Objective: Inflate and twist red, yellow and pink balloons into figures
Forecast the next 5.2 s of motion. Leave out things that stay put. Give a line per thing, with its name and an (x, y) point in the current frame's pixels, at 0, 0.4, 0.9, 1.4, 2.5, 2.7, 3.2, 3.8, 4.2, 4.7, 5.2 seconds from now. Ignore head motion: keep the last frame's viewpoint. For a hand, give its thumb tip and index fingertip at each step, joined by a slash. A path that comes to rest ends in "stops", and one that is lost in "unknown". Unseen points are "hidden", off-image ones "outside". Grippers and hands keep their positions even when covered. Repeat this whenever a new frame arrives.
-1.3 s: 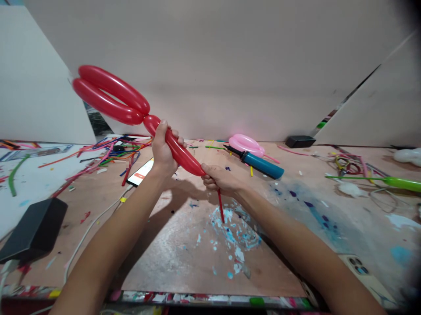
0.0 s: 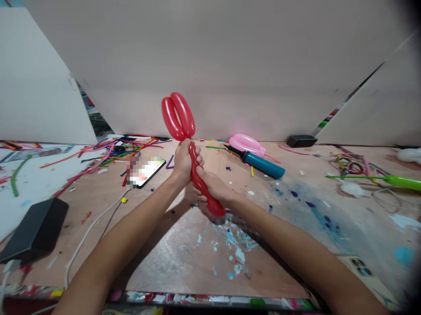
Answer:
red twisted balloon: (189, 144) (192, 149) (190, 148) (197, 136) (186, 133) (188, 134) (189, 141) (209, 154) (213, 149) (191, 135) (199, 137)
left hand: (192, 135)/(194, 147) (195, 139)/(194, 148) (192, 138)/(196, 142) (207, 158)/(212, 142) (216, 153)/(204, 153) (205, 143)/(203, 143) (181, 128)/(175, 126) (197, 163)/(203, 153) (192, 154)/(201, 145) (180, 130)/(174, 121) (193, 133)/(187, 124)
right hand: (196, 164)/(197, 186) (195, 165)/(199, 185) (201, 161)/(195, 180) (214, 157)/(209, 176) (206, 168)/(211, 152) (211, 157)/(208, 156) (211, 158)/(210, 161) (228, 150)/(226, 146) (244, 138)/(238, 137) (237, 159)/(234, 160) (211, 171)/(210, 157)

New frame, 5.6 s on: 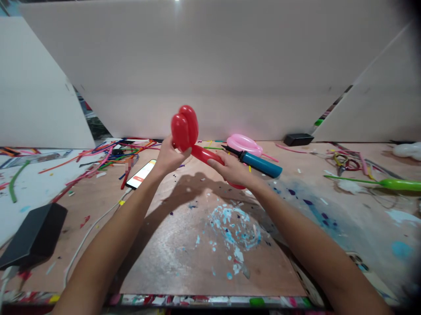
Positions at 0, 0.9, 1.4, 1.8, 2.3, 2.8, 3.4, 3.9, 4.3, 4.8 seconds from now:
red twisted balloon: (195, 150) (193, 142) (177, 133) (174, 125) (166, 137) (183, 148) (180, 155) (164, 151) (167, 148) (183, 167)
left hand: (192, 149)/(188, 142) (178, 133)/(176, 128) (158, 125)/(154, 121) (192, 138)/(190, 135) (167, 128)/(176, 137) (188, 134)/(190, 139) (178, 131)/(185, 140) (158, 120)/(162, 134) (158, 120)/(162, 133) (184, 133)/(177, 153)
right hand: (208, 161)/(209, 163) (214, 163)/(213, 164) (218, 168)/(218, 162) (205, 165)/(206, 171) (188, 178)/(197, 188) (190, 182)/(194, 186) (193, 172)/(193, 183) (197, 188)/(194, 189) (197, 175)/(196, 182) (190, 195)/(191, 193)

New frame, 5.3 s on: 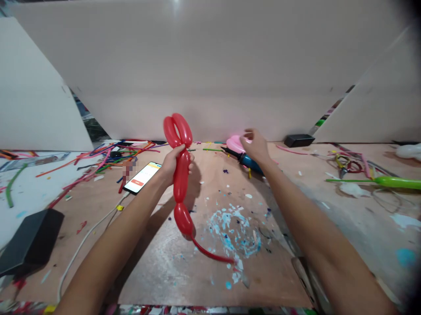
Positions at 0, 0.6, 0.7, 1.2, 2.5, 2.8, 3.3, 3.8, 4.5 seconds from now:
red twisted balloon: (182, 168) (190, 170) (191, 170) (210, 180) hidden (201, 180) (197, 178) (197, 179) (194, 178)
pink twisted balloon: (237, 144) (240, 144) (253, 121) hidden (287, 160) hidden (266, 150) (256, 156) (258, 144)
blue balloon hand pump: (251, 164) (251, 170) (252, 174) (255, 199) (246, 234) stops
left hand: (189, 145)/(192, 155) (198, 157)/(198, 161) (199, 156)/(198, 162) (226, 153)/(221, 155) unknown
right hand: (239, 141)/(243, 134) (247, 148)/(253, 145) (254, 136)/(256, 136) (243, 137)/(229, 141) (240, 134)/(224, 141) (240, 143)/(242, 140) (231, 141)/(228, 145) (231, 142)/(227, 150) (224, 155)/(225, 147)

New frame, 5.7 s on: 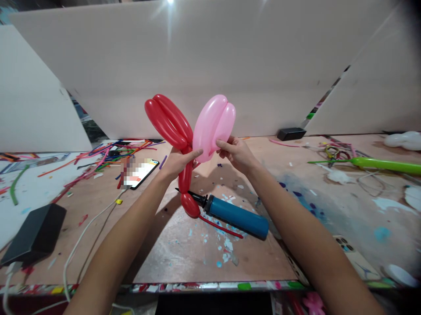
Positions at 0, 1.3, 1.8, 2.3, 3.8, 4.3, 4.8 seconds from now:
red twisted balloon: (185, 170) (187, 170) (187, 169) (187, 170) (183, 172) (186, 168) (194, 174)
pink twisted balloon: (214, 128) (223, 132) (216, 128) (218, 131) (213, 129) (235, 118) (230, 115)
left hand: (204, 149)/(196, 149) (211, 157)/(201, 158) (208, 153)/(200, 152) (209, 153)/(201, 155) (204, 152)/(199, 162) (193, 138)/(195, 147) (208, 154)/(208, 153)
right hand: (216, 141)/(216, 144) (230, 129)/(228, 129) (226, 131)/(223, 132) (221, 136)/(221, 135) (211, 141)/(219, 133) (231, 125)/(229, 127) (222, 127)/(223, 124)

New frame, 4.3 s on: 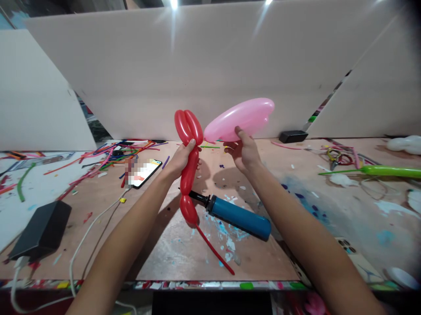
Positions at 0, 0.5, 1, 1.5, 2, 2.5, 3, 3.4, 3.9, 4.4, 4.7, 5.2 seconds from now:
red twisted balloon: (190, 168) (197, 174) (191, 182) (191, 181) (191, 182) stops
pink twisted balloon: (239, 120) (234, 116) (227, 122) (220, 123) (225, 129) (214, 133) (211, 132) (222, 126) (218, 132) (225, 123) (221, 121) (204, 120)
left hand: (198, 139)/(199, 147) (212, 155)/(211, 153) (213, 163)/(204, 147) (212, 161)/(211, 161) (214, 156)/(208, 143) (206, 146)/(205, 153) (208, 145)/(208, 158) (217, 151)/(214, 149) (210, 143)/(209, 147) (208, 147)/(209, 147) (209, 143)/(206, 140) (198, 148)/(191, 142)
right hand: (235, 126)/(233, 128) (226, 128)/(228, 125) (218, 138)/(227, 128) (214, 143)/(224, 128) (218, 144)/(221, 138) (219, 136)/(215, 144) (210, 151)/(216, 137) (223, 138)/(228, 139) (220, 135)/(224, 141) (220, 136)/(230, 133) (209, 142)/(220, 137) (219, 142)/(226, 137)

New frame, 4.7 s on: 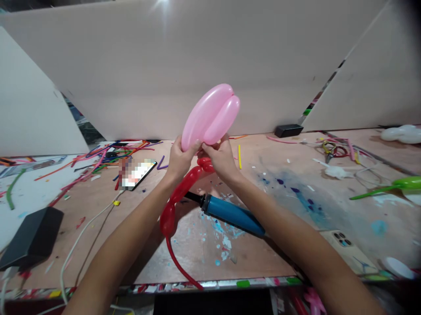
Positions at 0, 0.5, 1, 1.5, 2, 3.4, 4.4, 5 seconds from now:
pink twisted balloon: (210, 117) (194, 117) (195, 124) (191, 148) (182, 152) (193, 151) (200, 143) (205, 140)
left hand: (200, 141)/(197, 138) (190, 147)/(183, 140) (165, 147)/(159, 134) (167, 149)/(169, 132) (183, 156)/(186, 146) (187, 158)/(190, 150) (187, 155)/(189, 147) (192, 156)/(190, 151)
right hand: (200, 140)/(211, 134) (210, 139)/(217, 134) (239, 132)/(243, 125) (217, 146)/(224, 155) (215, 147)/(217, 152) (222, 139)/(229, 145) (227, 137)/(236, 141) (229, 128)/(237, 137)

